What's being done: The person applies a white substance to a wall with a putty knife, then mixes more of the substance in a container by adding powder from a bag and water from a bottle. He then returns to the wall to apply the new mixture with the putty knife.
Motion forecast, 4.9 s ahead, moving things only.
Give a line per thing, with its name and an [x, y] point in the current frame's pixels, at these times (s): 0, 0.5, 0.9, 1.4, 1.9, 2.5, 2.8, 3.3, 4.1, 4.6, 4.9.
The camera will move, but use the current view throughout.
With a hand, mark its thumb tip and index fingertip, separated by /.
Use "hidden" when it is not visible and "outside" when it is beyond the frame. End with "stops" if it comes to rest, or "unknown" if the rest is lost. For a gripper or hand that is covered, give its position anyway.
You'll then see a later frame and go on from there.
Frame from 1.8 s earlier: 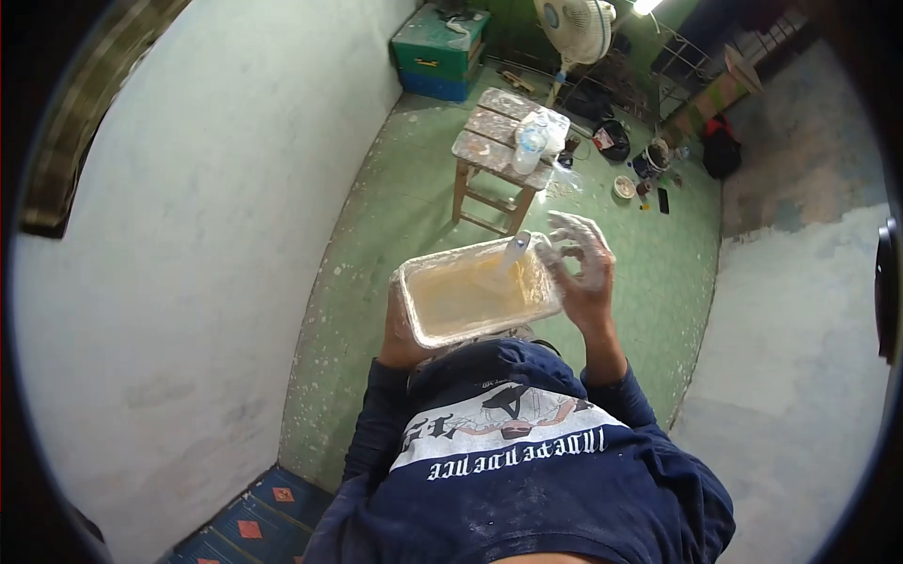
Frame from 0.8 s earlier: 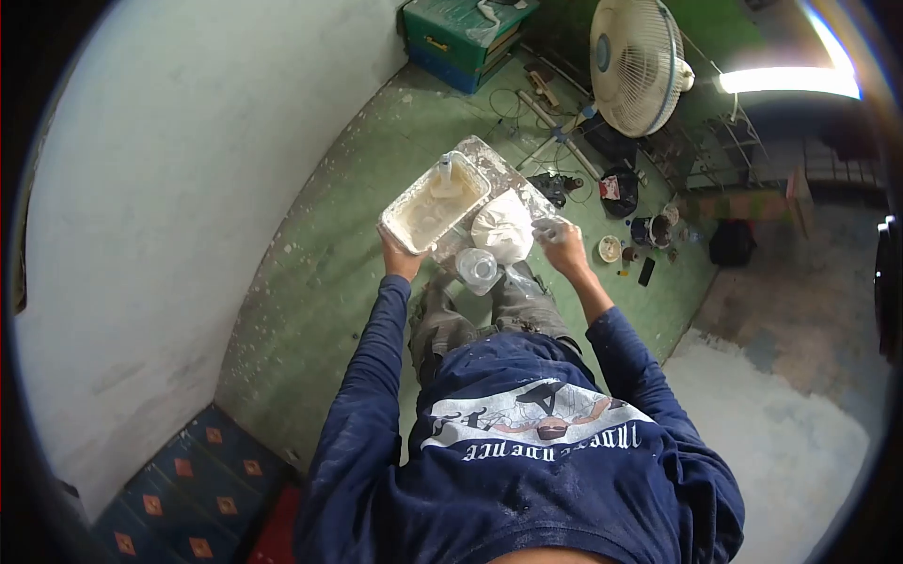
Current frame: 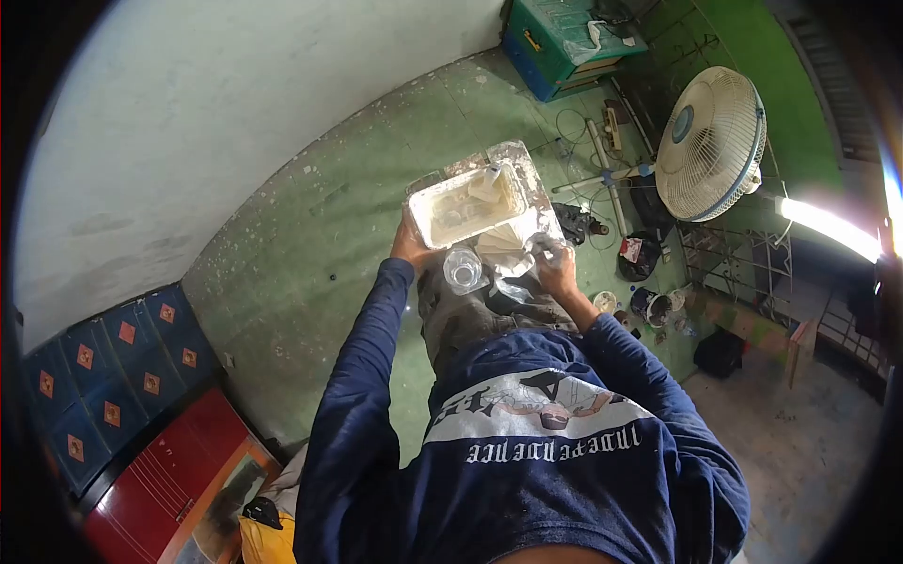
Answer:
plastic bag of white powder: [509, 248] [532, 253] [530, 245] [539, 243] [542, 261] [536, 264] [533, 251] [528, 238] [519, 242] [513, 245] [512, 250]
left hand: [451, 242]/[424, 196] [415, 275]/[386, 261] [541, 287]/[530, 250] [546, 243]/[529, 220] [549, 255]/[543, 238] [519, 237]/[536, 231] [509, 221]/[535, 217] [512, 227]/[525, 214] [504, 234]/[542, 228] [500, 227]/[528, 222] [499, 232]/[520, 224]
right hand: [535, 244]/[531, 237] [557, 247]/[556, 239] [553, 238]/[553, 231] [551, 228]/[551, 223] [539, 240]/[535, 230] [537, 250]/[519, 209] [532, 250]/[522, 210] [524, 228]/[529, 212] [512, 250]/[530, 227] [515, 265]/[529, 232] [500, 228]/[519, 184]

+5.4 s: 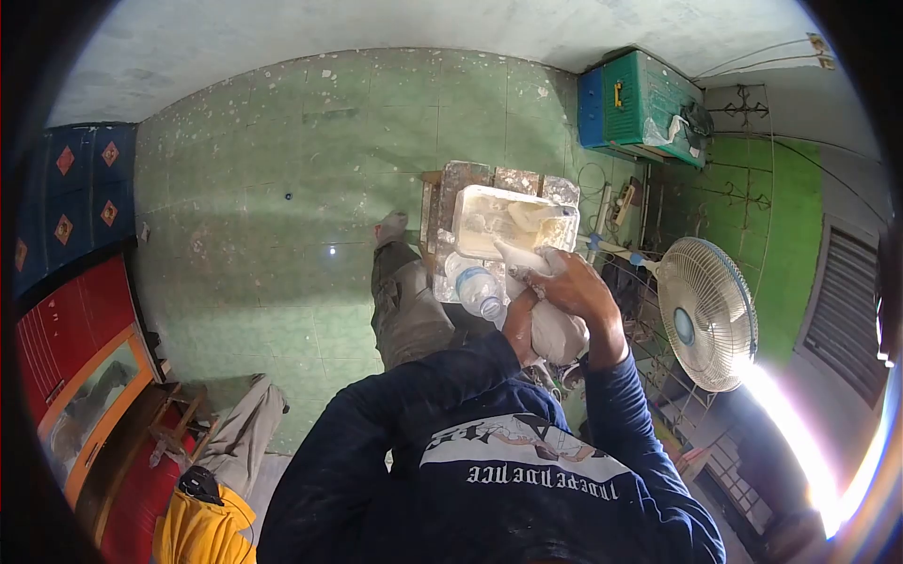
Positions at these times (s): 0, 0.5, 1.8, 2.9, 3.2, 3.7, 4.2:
right hand: [524, 271]/[536, 251] [526, 281]/[513, 268] [526, 274]/[529, 250] [521, 269]/[521, 249] [525, 270]/[521, 248] [522, 270]/[520, 249] [521, 277]/[528, 251]

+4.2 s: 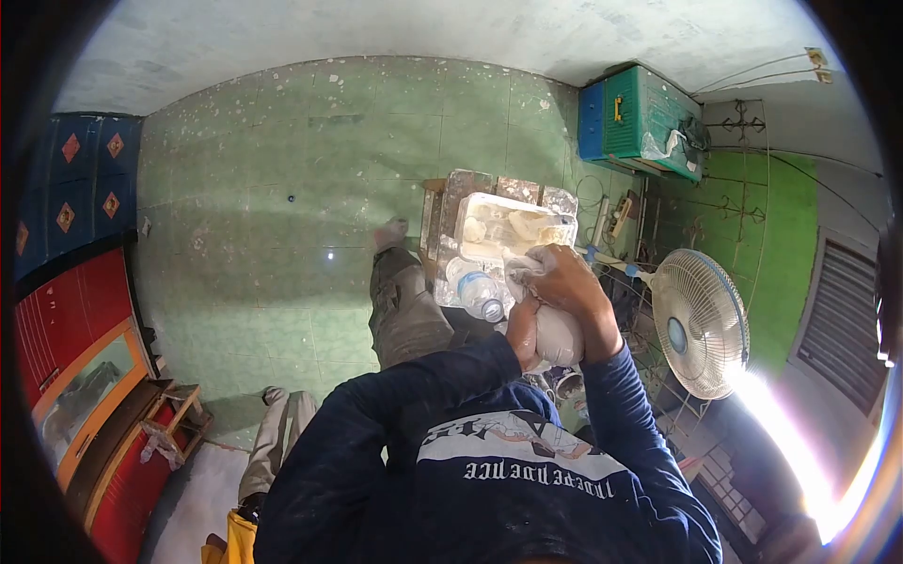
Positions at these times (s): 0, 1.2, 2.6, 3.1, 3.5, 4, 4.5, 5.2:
left hand: [541, 284]/[568, 287] [565, 313]/[567, 302] [561, 323]/[564, 335] [559, 319]/[564, 333] [560, 318]/[565, 330] [562, 319]/[567, 332] [562, 321]/[566, 334] [558, 325]/[562, 335]
right hand: [522, 280]/[528, 257] [532, 288]/[540, 283] [539, 283]/[524, 277] [534, 280]/[524, 278] [541, 287]/[527, 279] [531, 283]/[523, 282] [531, 273]/[524, 279] [527, 270]/[520, 275]

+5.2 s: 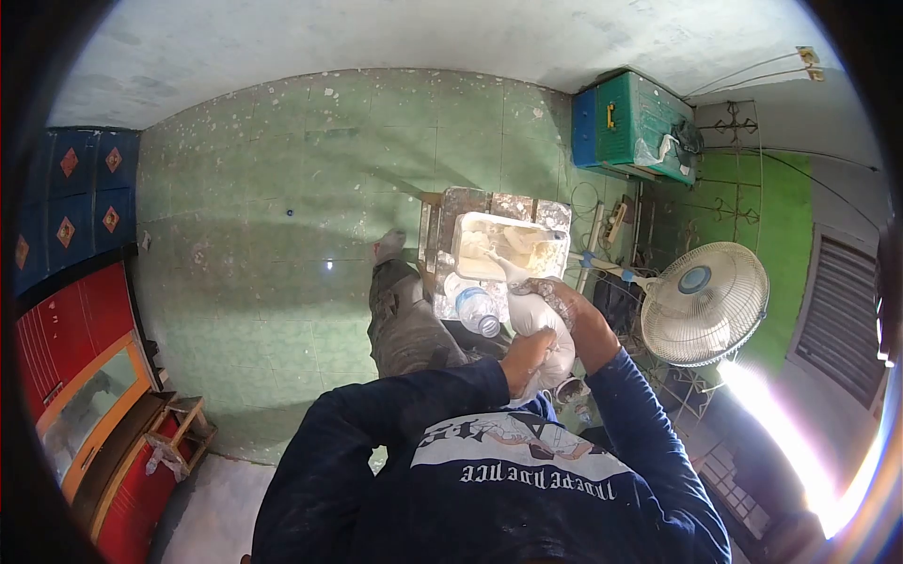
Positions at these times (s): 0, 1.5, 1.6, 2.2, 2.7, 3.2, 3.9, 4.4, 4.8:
right hand: [522, 285]/[515, 290] [526, 297]/[515, 290] [527, 292]/[515, 289] [523, 294]/[512, 289] [522, 299]/[510, 291] [528, 308]/[523, 287] [517, 305]/[510, 287] [520, 286]/[515, 285] [527, 300]/[522, 277]

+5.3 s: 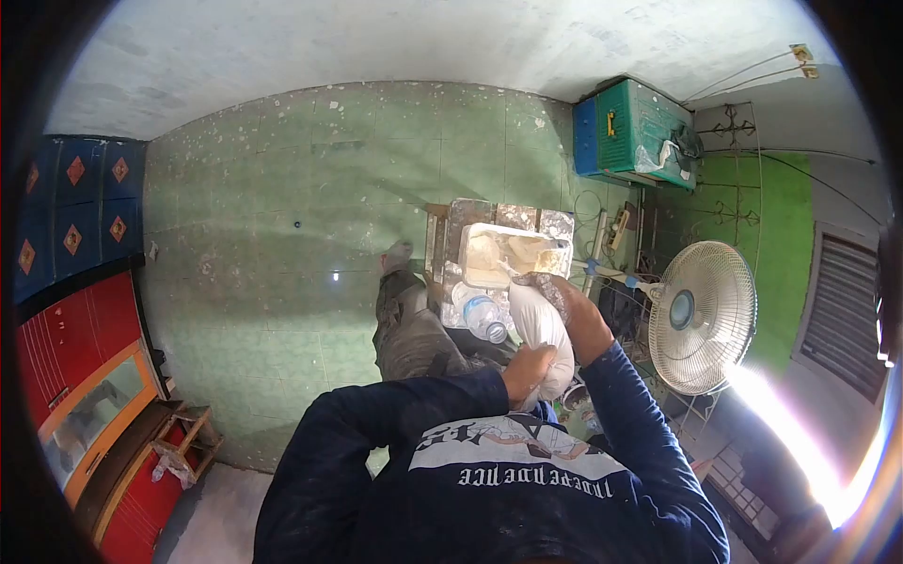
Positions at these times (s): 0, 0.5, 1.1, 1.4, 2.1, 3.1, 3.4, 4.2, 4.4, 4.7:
plastic bag of white powder: [542, 330] [541, 329] [541, 334] [542, 335] [528, 338] [519, 317] [518, 320] [528, 324] [533, 324] [539, 322]
left hand: [550, 356]/[548, 358] [546, 369]/[547, 367] [543, 379]/[545, 378] [543, 371]/[543, 373] [536, 354]/[534, 359] [514, 330]/[513, 325] [518, 332]/[522, 320] [529, 331]/[519, 309] [529, 325]/[521, 310] [528, 320]/[530, 311]
right hand: [532, 300]/[528, 278] [529, 297]/[521, 270] [515, 270]/[509, 272] [517, 266]/[515, 269] [509, 269]/[516, 257] [514, 288]/[527, 277] [513, 295]/[523, 284] [536, 313]/[535, 303] [543, 320]/[542, 309] [544, 325]/[548, 312]

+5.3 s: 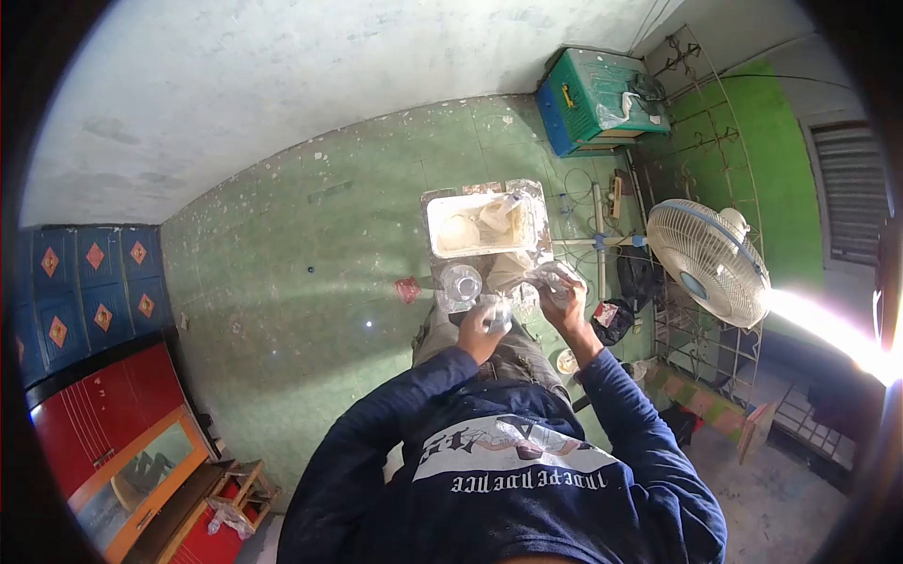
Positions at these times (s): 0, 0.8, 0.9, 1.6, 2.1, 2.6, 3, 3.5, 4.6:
clear plastic water bottle: [460, 286] [461, 284] [465, 284] [449, 284] [431, 266] stops
left hand: [505, 319]/[493, 298] [482, 288]/[462, 269] [487, 289]/[468, 270] [467, 294]/[439, 268] [428, 288]/[412, 258] stops
right hand: [537, 279]/[535, 270] [537, 279]/[536, 272] [539, 280]/[536, 273] [532, 207]/[537, 180] [514, 216]/[514, 205] [534, 225]/[532, 215] stops

